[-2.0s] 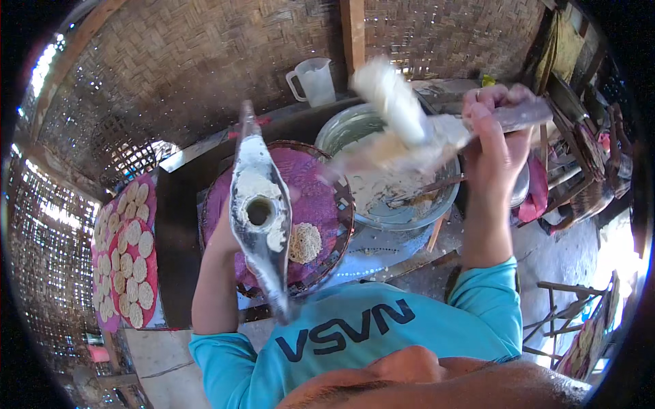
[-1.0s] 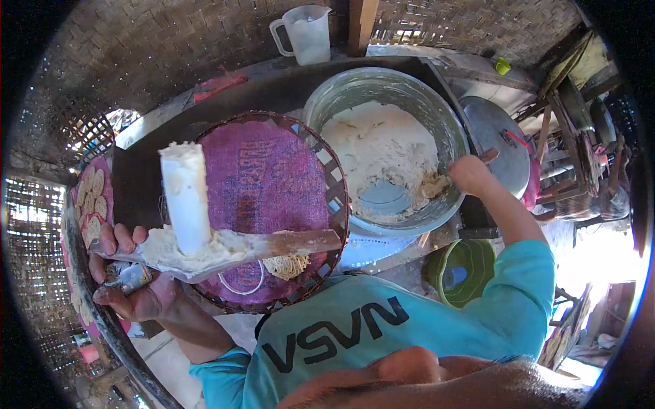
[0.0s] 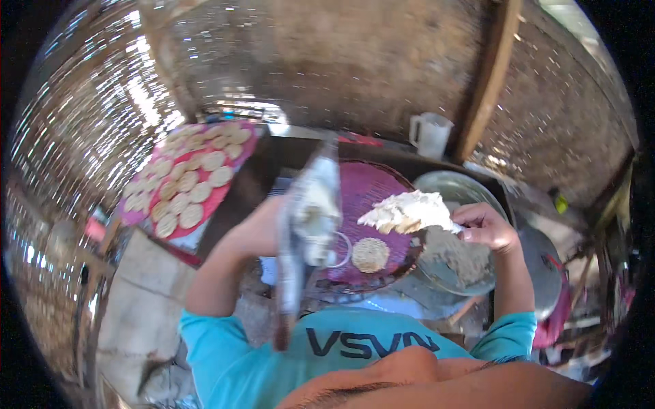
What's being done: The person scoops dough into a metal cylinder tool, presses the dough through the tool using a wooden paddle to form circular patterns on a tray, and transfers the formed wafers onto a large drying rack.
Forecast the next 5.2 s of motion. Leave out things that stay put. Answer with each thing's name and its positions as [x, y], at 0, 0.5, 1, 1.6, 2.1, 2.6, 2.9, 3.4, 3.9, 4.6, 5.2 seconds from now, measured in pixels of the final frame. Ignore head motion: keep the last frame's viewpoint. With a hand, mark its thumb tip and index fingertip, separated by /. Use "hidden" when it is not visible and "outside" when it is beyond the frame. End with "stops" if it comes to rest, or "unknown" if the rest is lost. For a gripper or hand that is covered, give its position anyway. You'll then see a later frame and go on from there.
dough press cylinder with winged handles: [309, 220] [292, 229] [276, 234] [253, 228] [267, 230] [256, 222] [270, 217] [261, 189] [304, 168] [302, 169] [228, 170]
wooden plunger with white peg: [292, 261] [278, 287] [262, 285] [265, 282] [253, 281] [262, 280] [262, 273] [273, 251] [319, 232] [318, 241] [305, 228]
wooden dough spatula: [435, 218] [384, 232] [347, 240] [348, 205] [342, 216] [342, 228] [351, 210] [373, 162] [372, 193] [394, 179] [495, 273]
left hand: [304, 243]/[312, 214] [307, 239]/[307, 214] [281, 238]/[275, 216] [269, 225]/[275, 198] [266, 236]/[260, 212] [262, 227]/[266, 209] [276, 221]/[274, 202] [277, 201]/[278, 172] [324, 184]/[325, 158] [327, 180]/[331, 162] [253, 185]/[258, 163]
right hand: [463, 241]/[452, 229] [333, 241]/[318, 232] [371, 235]/[356, 222] [363, 206]/[365, 186] [342, 223]/[347, 206] [353, 230]/[335, 217] [355, 211]/[343, 200] [406, 184]/[411, 169] [378, 197]/[389, 189] [412, 199]/[417, 193] [469, 236]/[479, 219]

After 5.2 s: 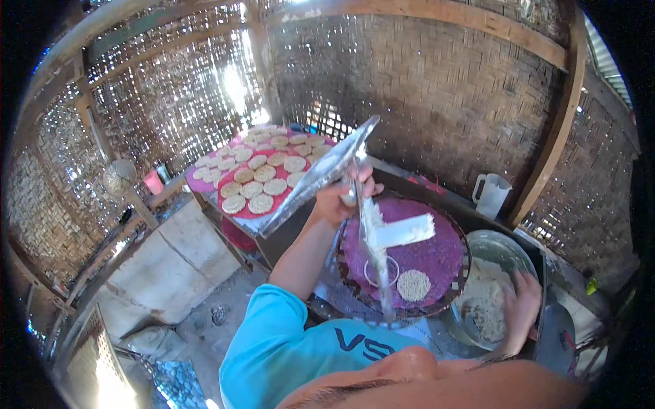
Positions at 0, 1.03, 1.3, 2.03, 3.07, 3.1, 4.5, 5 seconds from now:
dough press cylinder with winged handles: [327, 172] [367, 248] [366, 257] [364, 258] [386, 249] [387, 248] [367, 239] [315, 238]
wooden plunger with white peg: [376, 237] [398, 248] [394, 255] [410, 244] [408, 239] [409, 239] [384, 227] [293, 226]
left hand: [346, 189]/[353, 174] [373, 265]/[379, 246] [369, 274]/[371, 257] [327, 202]/[374, 151] [351, 175]/[375, 179] [353, 175]/[377, 179] [382, 246]/[386, 227] [306, 226]/[324, 216]
right hand: [503, 286]/[515, 273] [383, 283]/[417, 229] [374, 292]/[406, 242] [444, 276]/[400, 298] [430, 267]/[423, 279] [430, 267]/[425, 276] [404, 249]/[397, 248] [404, 275]/[409, 276]

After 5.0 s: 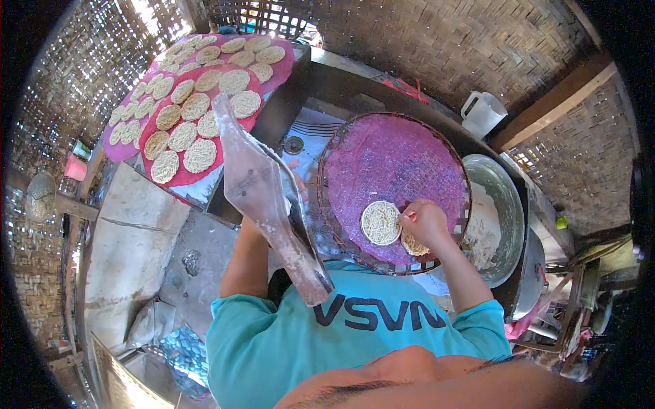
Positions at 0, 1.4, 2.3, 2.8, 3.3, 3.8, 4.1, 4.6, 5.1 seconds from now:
dough press cylinder with winged handles: [291, 194] [295, 177] [362, 180] [374, 174] [367, 163] [422, 176] [416, 237] [383, 205] [432, 232]
wooden plunger with white peg: [256, 184] [324, 165] [379, 167] [388, 161] [385, 149] [440, 158] [461, 262] [495, 323] [508, 243]
white ring mold: [381, 223] hidden [356, 188] stops
left hand: [275, 183]/[296, 157] [331, 188]/[321, 158] [292, 95]/[328, 92] [306, 90]/[336, 97] [282, 70]/[336, 68] [420, 175]/[424, 157] [387, 233]/[397, 221] [395, 209]/[406, 195] [457, 259]/[461, 226]
right hand: [403, 217]/[408, 217] [378, 188]/[366, 187] [411, 185]/[405, 209] [415, 181]/[417, 197] [414, 179]/[409, 199] [429, 145]/[455, 91] [439, 262]/[470, 230] [547, 330]/[573, 325] [529, 275]/[546, 258]

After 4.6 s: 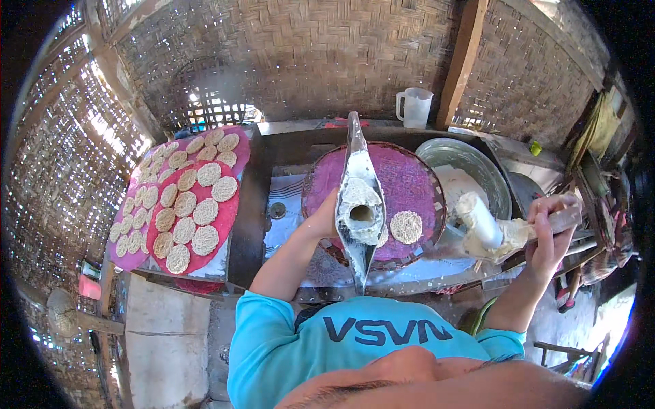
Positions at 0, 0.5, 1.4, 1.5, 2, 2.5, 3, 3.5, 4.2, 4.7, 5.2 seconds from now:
dough press cylinder with winged handles: [359, 212] [385, 197] [363, 285] [355, 287] [367, 278] [437, 223] [454, 219] [418, 208] [428, 214] [434, 213] [429, 208]
wooden plunger with white peg: [493, 240] [457, 177] [392, 248] [384, 250] [390, 264] [459, 234] [447, 239] [437, 244] [443, 236] [445, 237] [448, 238]
wooden dough spatula: hidden hidden [502, 198] [497, 202] [496, 212] [508, 175] [521, 164] [516, 156] [512, 183] [522, 175] [494, 168]
left hand: [369, 210]/[372, 196] [420, 208]/[408, 184] [388, 304]/[352, 264] [374, 307]/[347, 263] [394, 308]/[354, 260] [452, 226]/[436, 192] [466, 219]/[454, 196] [422, 199]/[419, 188] [436, 209]/[423, 196] [439, 208]/[425, 197] [449, 194]/[442, 181]
right hand: [540, 214]/[561, 193] [500, 191]/[506, 171] [502, 201]/[498, 200] [497, 205]/[493, 205] [500, 220]/[495, 220] [525, 179]/[516, 172] [523, 173]/[521, 166] [521, 165]/[523, 152] [494, 199]/[493, 193] [516, 184]/[514, 180] [501, 178]/[505, 164]

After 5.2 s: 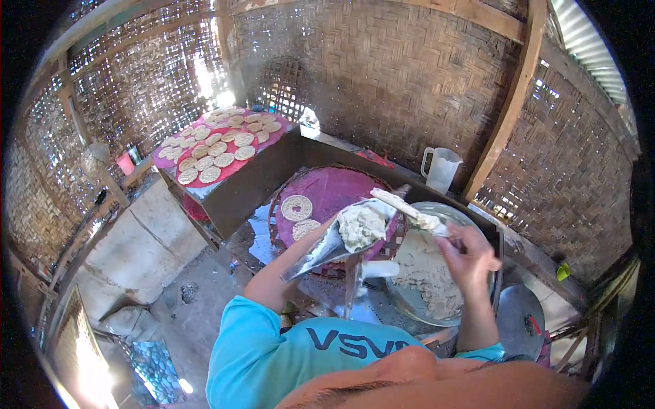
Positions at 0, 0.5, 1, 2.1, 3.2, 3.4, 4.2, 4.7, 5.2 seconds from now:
dough press cylinder with winged handles: [350, 231] [358, 229] [378, 250] [388, 214] [390, 214] [392, 212] [332, 194] [331, 194] [382, 242]
wooden plunger with white peg: [355, 271] [360, 271] hidden [390, 265] [395, 264] [400, 264] [335, 271] [393, 223] [413, 212]
wooden dough spatula: [435, 226] [425, 245] [450, 238] [433, 247] [458, 226] [439, 239] [393, 278] [412, 262] [411, 264]
left hand: [375, 229]/[382, 218] [372, 221]/[379, 211] [386, 247]/[384, 231] [388, 203]/[398, 200] [404, 206]/[409, 200] [422, 216]/[427, 197] [317, 223]/[327, 222] [370, 210]/[362, 188] [377, 223]/[374, 214]
right hand: [442, 242]/[453, 228] [429, 259]/[436, 248] [432, 253]/[443, 249] [433, 253]/[440, 250] [463, 247]/[467, 244] [441, 257]/[447, 252] [405, 286]/[411, 279] [419, 279]/[422, 274] [417, 281]/[418, 277]

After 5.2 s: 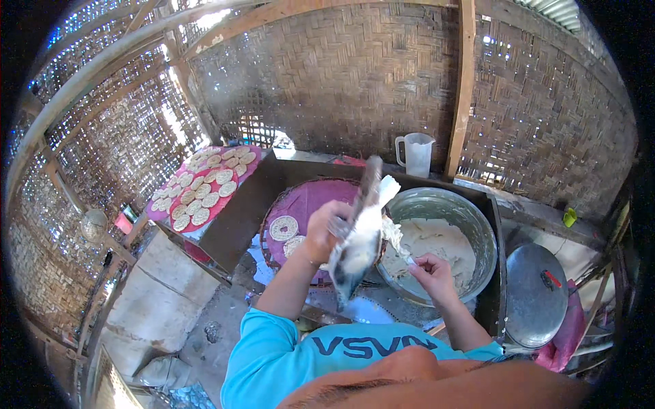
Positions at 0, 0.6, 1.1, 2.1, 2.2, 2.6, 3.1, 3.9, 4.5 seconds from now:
dough press cylinder with winged handles: [358, 240] [233, 194] [260, 213] [267, 188] [253, 196] [283, 205] [279, 212] [257, 219] [231, 222]
wooden plunger with white peg: [381, 204] [303, 204] [310, 208] [291, 175] [293, 179] [299, 184] [292, 200] [241, 211] [215, 219]
wooden dough spatula: [404, 254] [442, 286] stops
white ring mold: [283, 228] [283, 228] [283, 228] [283, 228] [283, 228] [283, 228] [283, 228] [283, 228] [321, 211]
left hand: [348, 224]/[345, 217] [255, 200]/[261, 181] [266, 200]/[268, 173] [262, 193]/[274, 169] [219, 175]/[246, 138] [251, 163]/[270, 150] [252, 171]/[262, 175] [249, 202]/[261, 195] [231, 214]/[243, 207]
right hand: [411, 270]/[411, 265] [441, 260]/[449, 244] [330, 201]/[296, 208] [289, 201]/[300, 202] [296, 202]/[289, 217] [324, 204]/[328, 225] [307, 221]/[316, 229] [302, 222]/[311, 223] [344, 212]/[352, 212]

